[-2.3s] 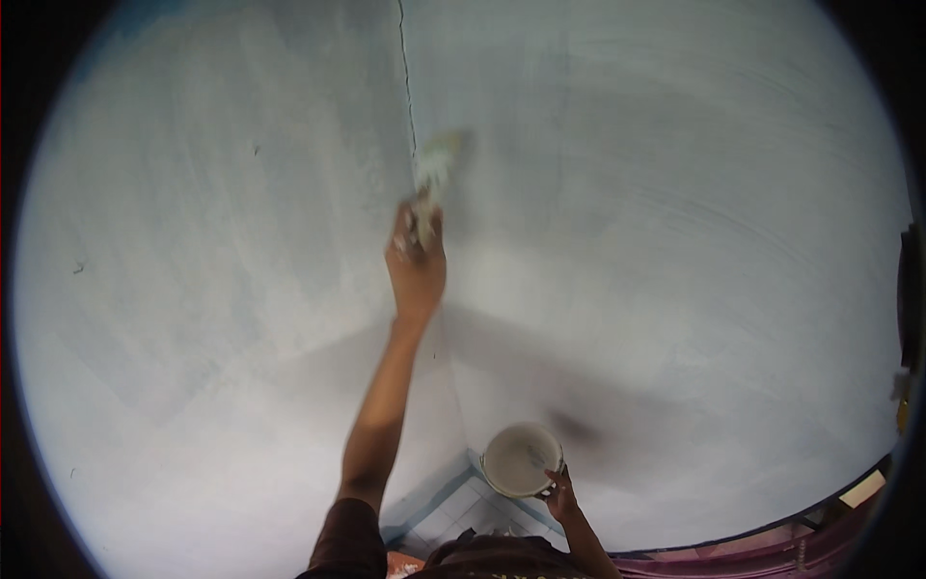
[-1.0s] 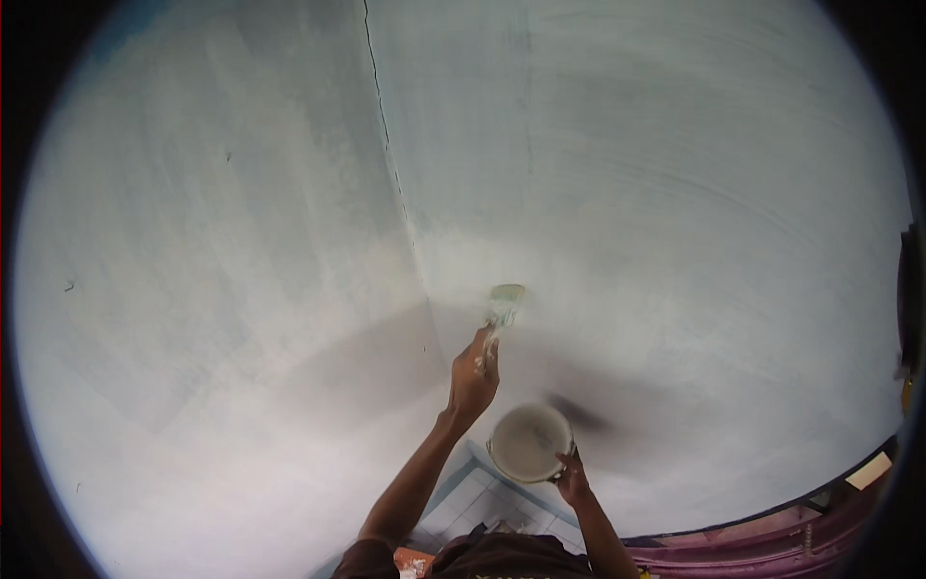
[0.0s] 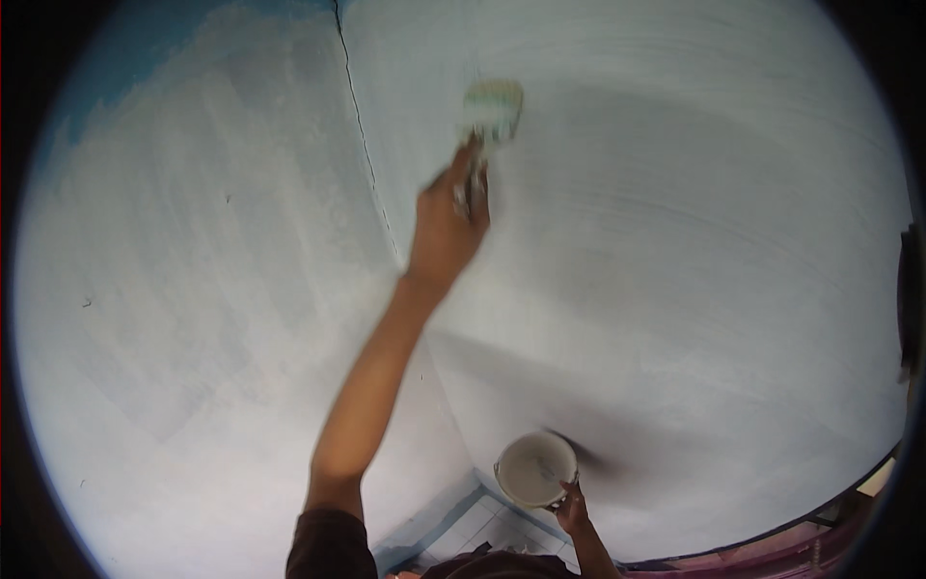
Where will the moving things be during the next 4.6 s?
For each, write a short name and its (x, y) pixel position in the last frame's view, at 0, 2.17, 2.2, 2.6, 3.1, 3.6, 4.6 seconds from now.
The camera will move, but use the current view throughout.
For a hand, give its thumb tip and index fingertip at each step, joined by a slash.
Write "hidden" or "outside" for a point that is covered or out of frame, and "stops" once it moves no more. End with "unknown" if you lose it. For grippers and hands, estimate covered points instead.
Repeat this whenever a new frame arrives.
paint brush: (486, 133) (526, 525) (522, 524) (514, 534) (498, 519) (502, 517) (510, 518)
white paint bucket: (537, 469) (529, 522) (526, 521) (518, 531) (508, 516) (493, 527) (499, 531)
left hand: (481, 179)/(481, 139) (485, 545)/(478, 521) (488, 547)/(483, 525) (484, 541)/(486, 525) (472, 531)/(461, 509) (459, 536)/(455, 520) (469, 533)/(466, 518)
right hand: (564, 484)/(565, 471) (565, 508)/(556, 489) (564, 510)/(556, 491) (549, 520)/(550, 497) (496, 529)/(510, 507) (514, 526)/(514, 519) (521, 528)/(522, 525)

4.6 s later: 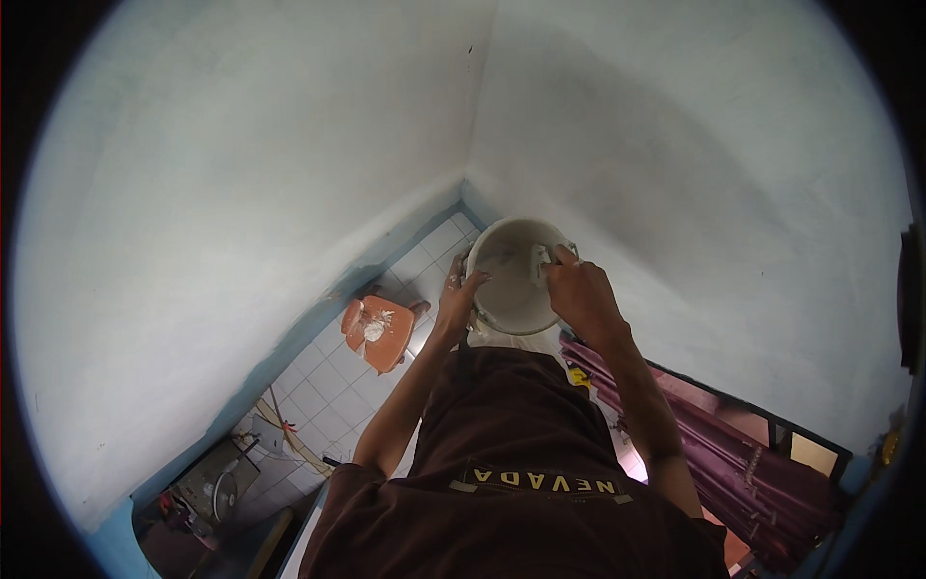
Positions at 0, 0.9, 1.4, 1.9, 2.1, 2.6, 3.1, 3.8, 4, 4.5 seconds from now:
paint brush: (541, 263) (507, 270) (507, 276) (523, 270) (521, 286) (522, 280) (530, 276) (527, 276) stops
left hand: (483, 273)/(476, 248) (475, 273)/(465, 247) (469, 285)/(453, 250) (473, 292)/(462, 259) (479, 289)/(465, 258) (485, 291)/(462, 257) (483, 296)/(462, 259) (475, 288)/(457, 254) (475, 287)/(463, 254) (476, 287)/(465, 252)
right hand: (553, 282)/(553, 278) (516, 287)/(516, 281) (511, 287)/(511, 278) (528, 287)/(527, 278) (529, 298)/(529, 289) (530, 292)/(531, 286) (534, 290)/(537, 283) (542, 291)/(546, 269) (533, 293)/(536, 271) (531, 292)/(533, 272)

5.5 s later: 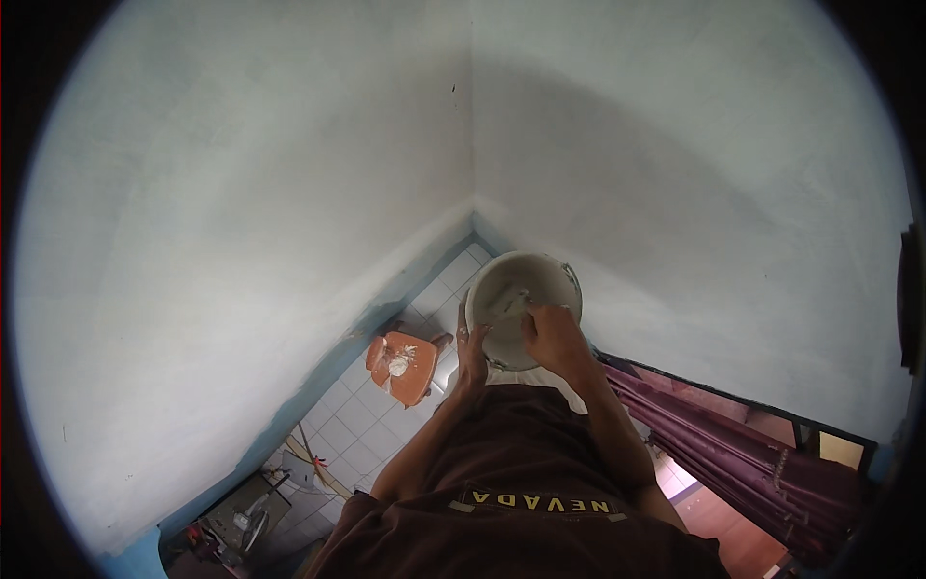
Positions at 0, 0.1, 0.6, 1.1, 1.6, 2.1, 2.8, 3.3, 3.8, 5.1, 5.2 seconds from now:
left hand: (490, 333)/(477, 302) (487, 331)/(472, 301) (490, 325)/(470, 284) (486, 326)/(468, 295) (489, 320)/(477, 287) (502, 327)/(486, 289) (492, 330)/(477, 285) (477, 323)/(474, 312) (484, 336)/(471, 301) (485, 329)/(467, 292) (485, 331)/(467, 293)

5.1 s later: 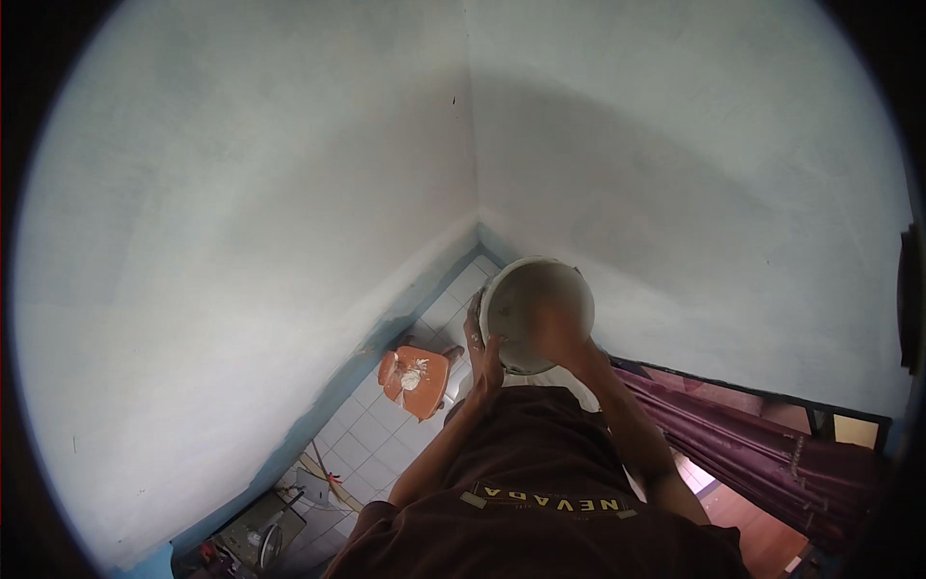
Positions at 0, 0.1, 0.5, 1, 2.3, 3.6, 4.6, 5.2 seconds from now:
paint brush: (532, 310) (528, 311) (534, 297) (514, 322) (525, 308) (517, 315) (504, 300) (572, 264)
white paint bucket: (535, 314) (535, 319) (529, 316) (527, 319) (530, 314) (531, 322) (513, 304) (480, 296)
left hand: (499, 333)/(479, 299) (499, 335)/(479, 300) (494, 334)/(478, 304) (491, 339)/(471, 304) (494, 334)/(477, 299) (490, 336)/(476, 308) (468, 322)/(463, 304) (477, 344)/(452, 309)
right hand: (530, 319)/(533, 306) (530, 316)/(534, 308) (537, 306)/(548, 311) (524, 329)/(535, 333) (527, 317)/(535, 319) (512, 319)/(515, 318) (515, 310)/(518, 296) (585, 293)/(577, 275)

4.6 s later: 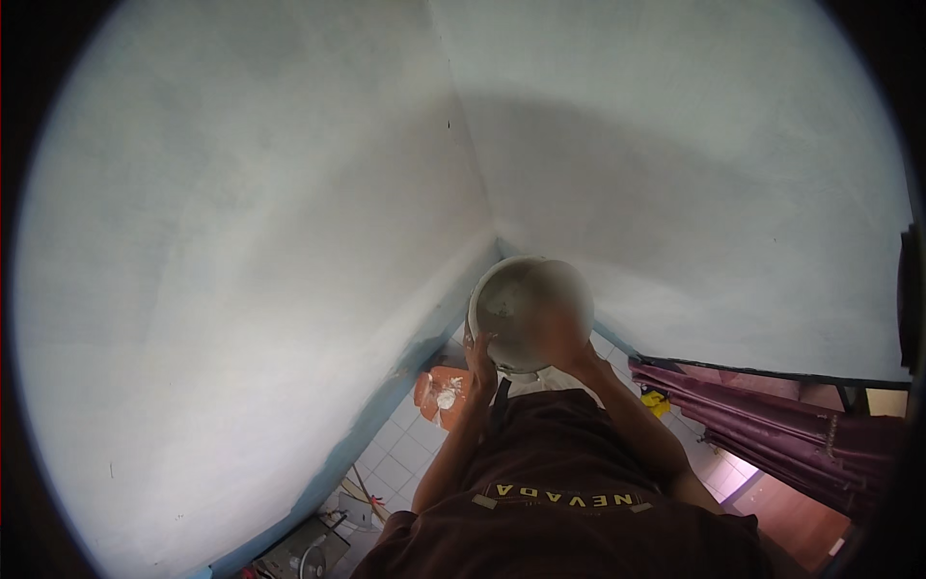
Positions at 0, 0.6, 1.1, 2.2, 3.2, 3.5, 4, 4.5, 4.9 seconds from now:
paint brush: (515, 311) (572, 269) (628, 42) hidden hidden outside hidden outside (591, 27)
white paint bucket: (530, 314) (497, 310) (482, 299) (478, 293) (472, 294) (480, 296) (480, 297) (479, 302) (474, 303)
left hand: (487, 337)/(481, 320) (498, 356)/(472, 326) (457, 332)/(461, 313) (449, 324)/(458, 298) (445, 325)/(455, 300) (445, 327)/(460, 302) stops
right hand: (526, 320)/(529, 306) (588, 296)/(579, 279) (633, 74)/(623, 89) unknown

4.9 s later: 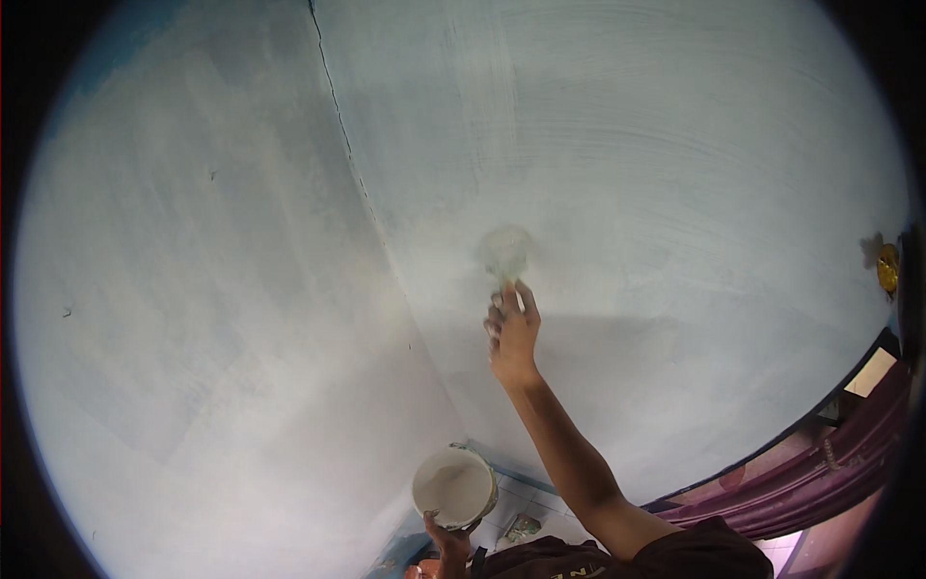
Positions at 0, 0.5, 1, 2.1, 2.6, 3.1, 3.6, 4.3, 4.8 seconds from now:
paint brush: (505, 268) (516, 33) outside outside (549, 10) (558, 234) outside (563, 104) (551, 268)
white paint bucket: (453, 488) (453, 473) (464, 465) (467, 469) (476, 465) (455, 477) (445, 478) (445, 481) hidden
left hand: (432, 510)/(440, 494) (434, 497)/(439, 487) (447, 489)/(447, 481) (445, 494)/(443, 486) (450, 489)/(446, 480) (445, 506)/(426, 493) (424, 505)/(420, 493) (436, 509)/(420, 496) unknown
right hand: (512, 283)/(505, 281) (521, 49)/(506, 63) outside outside/(508, 17) (566, 20)/(545, 37) (568, 233)/(544, 259) outside (574, 122)/(558, 151) (566, 281)/(544, 303)

